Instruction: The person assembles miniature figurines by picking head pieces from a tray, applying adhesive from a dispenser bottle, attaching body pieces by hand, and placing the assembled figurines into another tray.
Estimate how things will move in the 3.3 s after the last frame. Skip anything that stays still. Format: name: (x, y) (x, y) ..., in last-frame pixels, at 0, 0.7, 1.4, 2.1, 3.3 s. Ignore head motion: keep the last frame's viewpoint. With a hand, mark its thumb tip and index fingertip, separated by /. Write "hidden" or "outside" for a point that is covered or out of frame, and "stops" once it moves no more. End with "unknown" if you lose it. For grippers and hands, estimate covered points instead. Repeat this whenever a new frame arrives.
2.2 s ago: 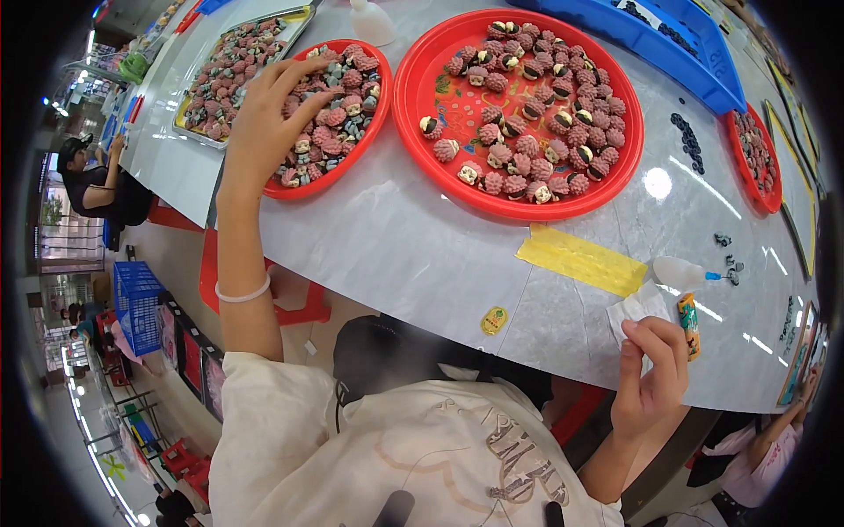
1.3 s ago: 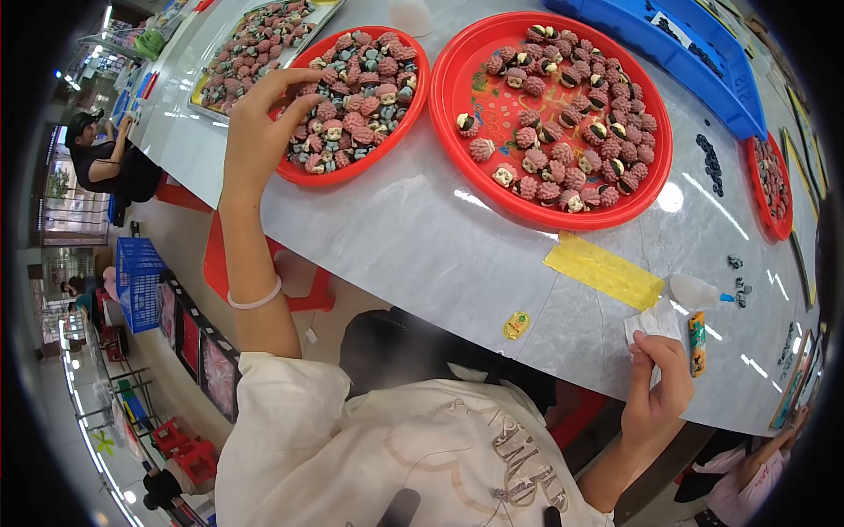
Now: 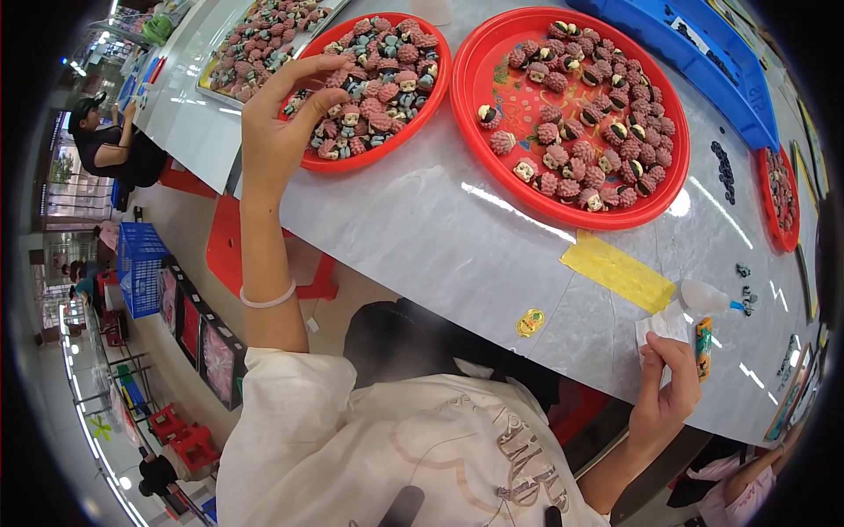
left hand: (341, 93)/(338, 65) (336, 65)/(328, 48) (327, 57)/(333, 52) (311, 54)/(328, 49) (412, 57)/(405, 26)

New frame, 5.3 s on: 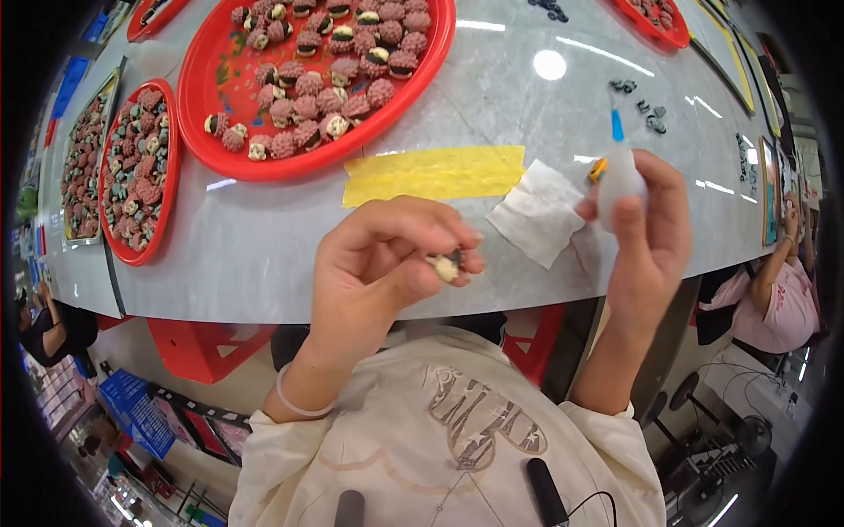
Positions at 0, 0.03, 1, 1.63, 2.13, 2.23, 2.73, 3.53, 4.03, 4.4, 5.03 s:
translucent glue bottle with blue nozzle: (621, 184) (628, 193) (623, 304) (608, 141) (589, 136) stops
pink-haired figurine head: (447, 265) (454, 266) (462, 264) (465, 267) (475, 275) (476, 275) (488, 292) (501, 289) (492, 264) (402, 240) hidden
gray-blue figurine body: hidden hidden hidden hidden (629, 89) (629, 90) (667, 223) (529, 291) (512, 273) (386, 261) hidden
left hand: (424, 278)/(432, 237) (435, 280)/(444, 236) (453, 279)/(462, 222) (446, 280)/(462, 237) (459, 289)/(477, 244) (459, 289)/(479, 244) (474, 304)/(482, 247) (501, 318)/(488, 253) (504, 295)/(494, 232) (413, 324)/(435, 208) (129, 155)/(129, 141)
right hand: (617, 193)/(619, 153) (632, 207)/(629, 165) (682, 328)/(683, 218) (600, 160)/(631, 122) (634, 103)/(629, 78) (635, 101)/(632, 79) (685, 226)/(667, 196) (529, 304)/(561, 280) (504, 301)/(537, 271) (492, 332)/(519, 246) (542, 258)/(549, 230)

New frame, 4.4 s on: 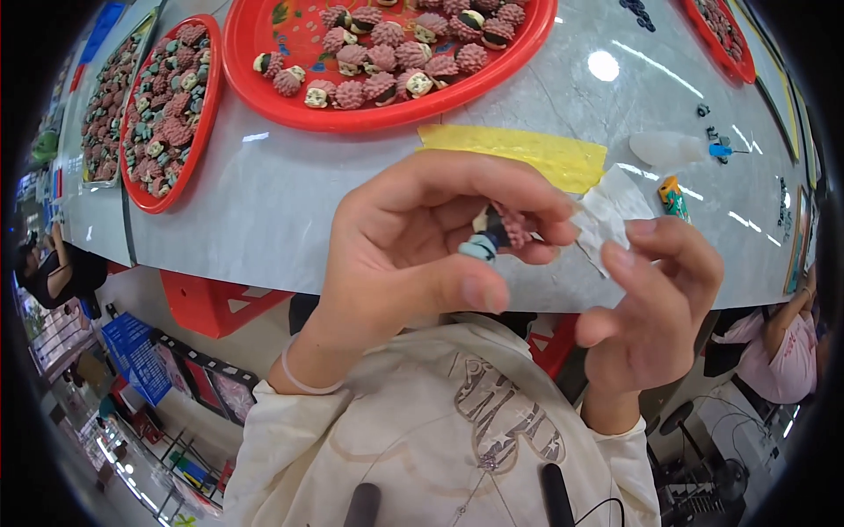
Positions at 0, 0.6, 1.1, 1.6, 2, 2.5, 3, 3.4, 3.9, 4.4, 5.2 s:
translucent glue bottle with blue nozzle: (666, 149) (666, 149) (666, 149) (670, 148) (725, 270) (703, 288) (700, 340) (720, 196) (657, 146) stops
pink-haired figurine head: hidden hidden hidden (464, 225) (543, 260) (546, 275) (550, 281) (549, 279) (552, 301) (572, 301) (586, 298)
gray-blue figurine body: hidden hidden hidden hidden (725, 158) (725, 158) (725, 158) (725, 158) (728, 155) (733, 225) (651, 316)
left hand: (512, 332)/(533, 192) (153, 92)/(154, 77) outside (449, 253)/(457, 187) (537, 284)/(535, 223) (552, 294)/(541, 229) (549, 304)/(539, 236) (539, 298)/(548, 246) (556, 313)/(540, 272) (558, 323)/(572, 272) (594, 318)/(576, 246)
right hand: (567, 340)/(609, 251) (614, 265)/(627, 238) (652, 258)/(660, 243) (665, 160)/(672, 126) (712, 311)/(735, 231) (726, 366)/(720, 243) (676, 435)/(739, 300) (713, 224)/(744, 195) (723, 167)/(731, 146) (741, 239)/(737, 205) (639, 337)/(666, 291)

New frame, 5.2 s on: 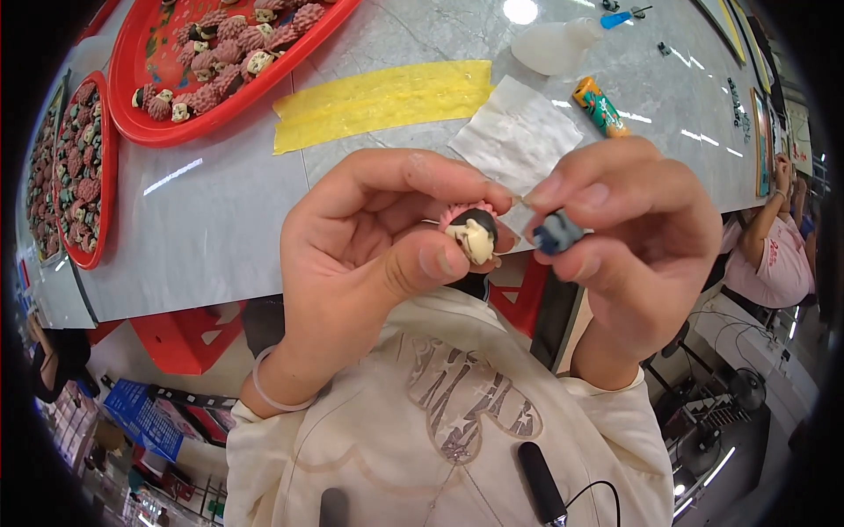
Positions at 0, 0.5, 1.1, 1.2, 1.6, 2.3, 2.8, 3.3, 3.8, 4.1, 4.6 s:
pink-haired figurine head: (471, 232) (471, 256) (467, 244) (467, 244) (476, 255) (509, 214) (501, 227) (498, 226) (464, 238) (87, 173) hidden
gray-blue figurine body: (558, 233) (499, 255) (490, 248) (489, 248) (501, 270) (477, 245) (468, 254) (464, 252) hidden hidden hidden
left hand: (469, 254)/(455, 174) (473, 312)/(447, 218) (471, 287)/(452, 203) (473, 287)/(450, 201) (447, 278)/(436, 147) (480, 271)/(476, 228) (489, 277)/(458, 243) (490, 287)/(451, 243) (487, 274)/(474, 231) (115, 158)/(110, 139) (87, 116)/(84, 98)
right hand: (565, 268)/(590, 199) (506, 255)/(543, 240) (499, 251)/(531, 237) (496, 257)/(532, 237) (519, 373)/(492, 209) (474, 294)/(540, 171) (509, 258)/(527, 202) (506, 256)/(523, 208) (475, 252)/(508, 208) (540, 203)/(581, 151) (578, 167)/(587, 138)

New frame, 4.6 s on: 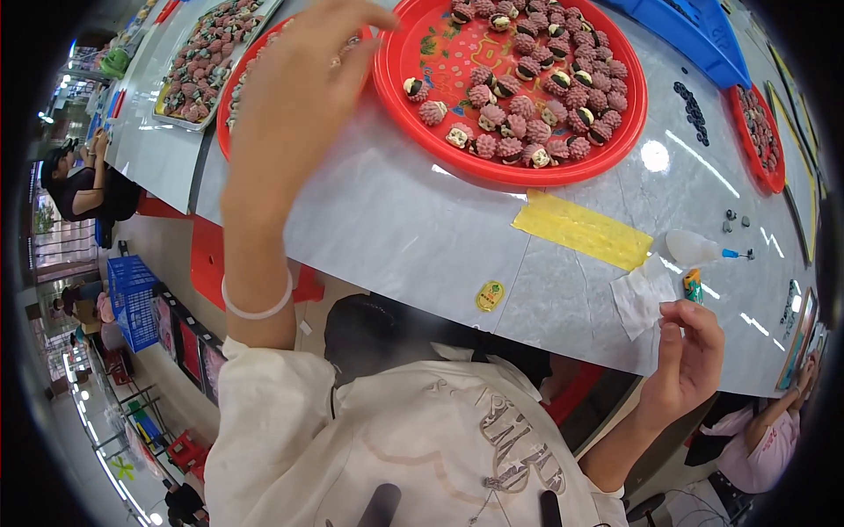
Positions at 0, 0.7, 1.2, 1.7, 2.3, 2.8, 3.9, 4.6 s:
translucent glue bottle with blue nozzle: (692, 246) (691, 247) (721, 320) (700, 338) (695, 377) (685, 241) (697, 254) (697, 254)
pink-haired figurine head: hidden (525, 178) (597, 304) (604, 318) (605, 318) (599, 317) (631, 328) (620, 335)
gray-blue figurine body: hidden hidden hidden hidden hidden hidden (689, 344) (632, 342)
left hand: (369, 55)/(369, 35) (532, 204)/(546, 164) (590, 316)/(598, 280) (609, 333)/(601, 287) (610, 329)/(602, 287) (593, 332)/(595, 297) (635, 339)/(624, 294) (617, 365)/(609, 313)
right hand: (670, 324)/(684, 309) (697, 263)/(711, 235) (721, 344)/(733, 291) (710, 390)/(714, 318) (715, 378)/(735, 324) (687, 260)/(718, 239) (697, 357)/(707, 329) (629, 350)/(655, 345)

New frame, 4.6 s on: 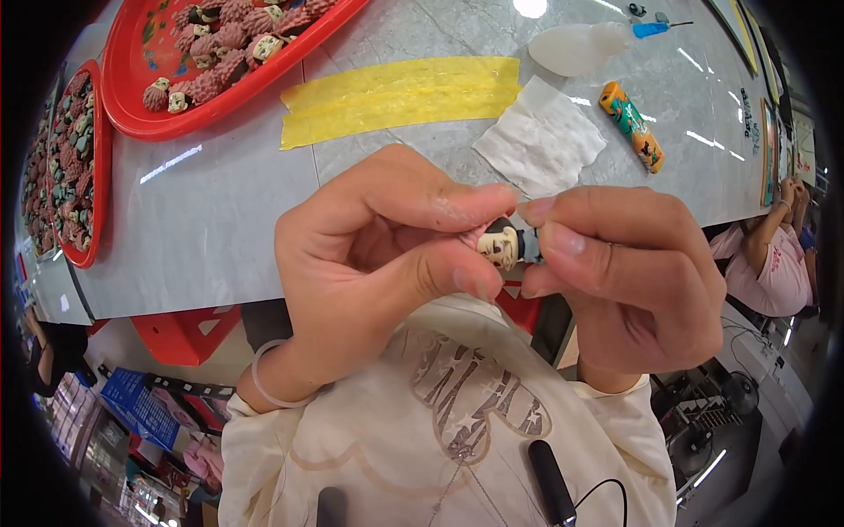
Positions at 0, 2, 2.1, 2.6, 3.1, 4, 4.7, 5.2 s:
translucent glue bottle with blue nozzle: (578, 47) (583, 54) (605, 58) (716, 176) (682, 184) (657, 73) (605, 48) (605, 48)
pink-haired figurine head: hidden (236, 173) (314, 177) (415, 211) (423, 227) (450, 225) (433, 228) (503, 252)
left hand: (502, 312)/(468, 207) (217, 168)/(231, 103) (331, 213)/(339, 145) (411, 238)/(425, 170) (411, 262)/(426, 170) (433, 257)/(437, 158) (425, 265)/(417, 180) (506, 285)/(474, 177)
right hand: (537, 254)/(574, 243) (592, 77)/(598, 28) (610, 72)/(615, 30) (731, 216)/(711, 132) (748, 240)/(673, 119) (653, 94)/(678, 60) (677, 70)/(665, 47) (687, 222)/(650, 173)

